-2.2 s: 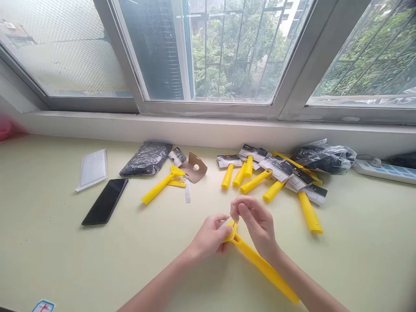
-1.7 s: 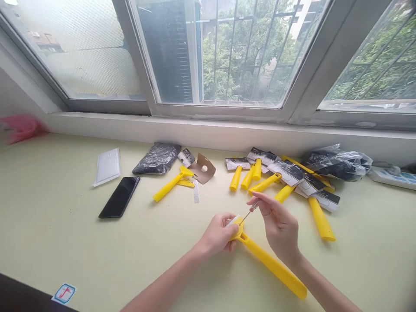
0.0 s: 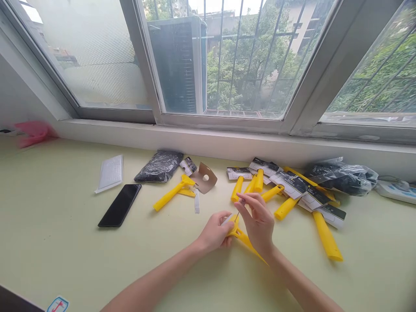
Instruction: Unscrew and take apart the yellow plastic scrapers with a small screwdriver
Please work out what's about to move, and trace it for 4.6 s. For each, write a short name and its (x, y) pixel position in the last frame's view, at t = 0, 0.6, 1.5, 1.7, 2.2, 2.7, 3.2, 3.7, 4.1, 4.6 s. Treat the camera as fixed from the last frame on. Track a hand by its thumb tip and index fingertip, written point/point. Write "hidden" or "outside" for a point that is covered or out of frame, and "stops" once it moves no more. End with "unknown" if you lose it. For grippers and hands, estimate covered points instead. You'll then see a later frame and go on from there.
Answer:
yellow plastic scraper with bare blade: (247, 242) (247, 241) (249, 242) (248, 241) (247, 242) (254, 239) (255, 243) stops
small screwdriver: (239, 211) (243, 209) (244, 207) (236, 208) (212, 200) (212, 199) (202, 187) (244, 208) stops
right hand: (239, 204)/(238, 195) (244, 201)/(248, 193) (248, 200)/(244, 187) (243, 202)/(239, 197) (227, 205)/(224, 207) (238, 203)/(236, 203) (205, 192)/(208, 193) (248, 209)/(247, 202) (247, 210)/(247, 205) (249, 211)/(248, 206)

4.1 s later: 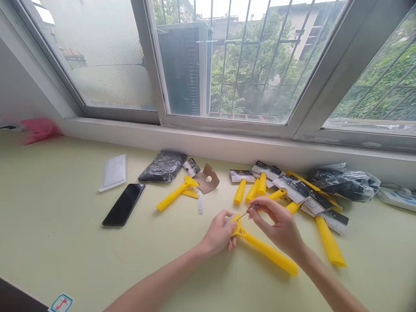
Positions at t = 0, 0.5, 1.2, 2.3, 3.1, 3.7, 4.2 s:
yellow plastic scraper with bare blade: (260, 245) (260, 246) (260, 246) (255, 224) (263, 229) stops
small screwdriver: (248, 211) (250, 212) (250, 211) (257, 262) (273, 268) (269, 270) (268, 270)
left hand: (241, 220)/(234, 220) (241, 219)/(235, 220) (241, 220)/(235, 221) (243, 232)/(241, 229) (246, 242)/(245, 245) stops
right hand: (252, 213)/(252, 207) (254, 214)/(253, 208) (256, 213)/(253, 203) (263, 267)/(251, 277) (269, 270)/(269, 276) (269, 270)/(263, 278) (269, 269)/(262, 277)

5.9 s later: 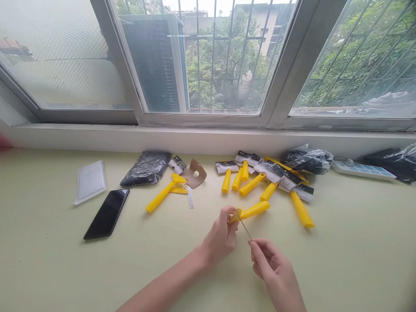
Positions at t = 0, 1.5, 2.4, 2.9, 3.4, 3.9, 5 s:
yellow plastic scraper with bare blade: (249, 212) (247, 211) (248, 212) (248, 212) (247, 213) (248, 213) (238, 204)
small screwdriver: (252, 240) (251, 241) (254, 238) (252, 237) (252, 238) (250, 236) (243, 222)
left hand: (236, 224)/(238, 215) (235, 221)/(235, 217) (235, 222)/(238, 216) (234, 222)/(238, 215) (234, 223)/(238, 216) (234, 223)/(239, 215) (227, 211)/(227, 212)
right hand: (252, 244)/(250, 248) (253, 245)/(249, 245) (253, 240)/(251, 251) (249, 240)/(248, 245) (248, 239)/(249, 246) (248, 238)/(247, 247) (243, 225)/(241, 227)

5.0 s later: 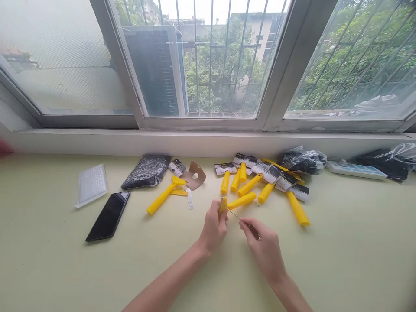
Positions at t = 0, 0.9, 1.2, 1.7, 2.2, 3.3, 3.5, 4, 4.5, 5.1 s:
yellow plastic scraper with bare blade: (236, 204) (209, 197) (182, 204) (154, 227) (156, 228) (239, 220) (239, 220) (239, 220) (239, 220) (233, 215)
small screwdriver: (242, 221) (264, 213) (257, 207) (200, 249) (193, 197) (243, 250) (242, 251) (243, 253) (243, 253) (232, 260)
left hand: (226, 210)/(226, 212) (197, 214)/(208, 212) (173, 231)/(177, 232) (150, 258)/(146, 258) (146, 258)/(139, 268) (224, 234)/(219, 211) (223, 234)/(219, 211) (223, 233)/(219, 211) (223, 233)/(219, 211) (218, 233)/(216, 211)
right hand: (242, 223)/(240, 225) (264, 218)/(261, 212) (255, 209)/(254, 205) (201, 247)/(199, 248) (188, 198)/(187, 194) (249, 258)/(240, 254) (247, 259)/(239, 256) (248, 262)/(239, 259) (248, 263)/(239, 258) (233, 262)/(235, 284)

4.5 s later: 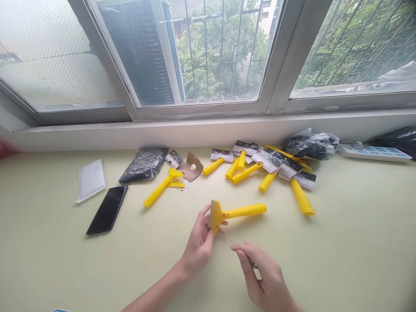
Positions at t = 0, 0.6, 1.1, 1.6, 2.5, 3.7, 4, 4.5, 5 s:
yellow plastic scraper with bare blade: (235, 213) (229, 208) (225, 209) (227, 212) (229, 210) (228, 210) stops
small screwdriver: (238, 247) (227, 254) (229, 253) (232, 253) (231, 247) (231, 248) (230, 248) (227, 244) (231, 240)
right hand: (243, 257)/(233, 253) (227, 256)/(229, 277) unknown

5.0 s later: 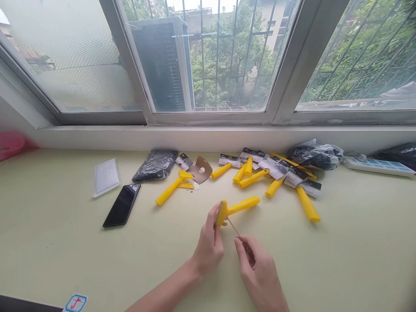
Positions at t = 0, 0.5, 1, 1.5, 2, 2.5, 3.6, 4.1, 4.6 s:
small screwdriver: (240, 237) (236, 241) (239, 243) (240, 242) (239, 243) (239, 243) (238, 242) (240, 241) (246, 244)
left hand: (223, 227)/(222, 204) (222, 225)/(221, 204) (222, 228)/(224, 207) (221, 227)/(223, 205) (222, 227)/(223, 206) (222, 228)/(224, 206) (222, 226)/(223, 205) (225, 224)/(231, 209) (227, 232)/(239, 214)
right hand: (237, 240)/(234, 245) (239, 245)/(235, 257) (238, 244)/(236, 258) (242, 241)/(241, 253) (238, 244)/(239, 259) (241, 244)/(238, 253) (237, 241)/(235, 248) (240, 242)/(238, 251) (248, 248)/(246, 255)

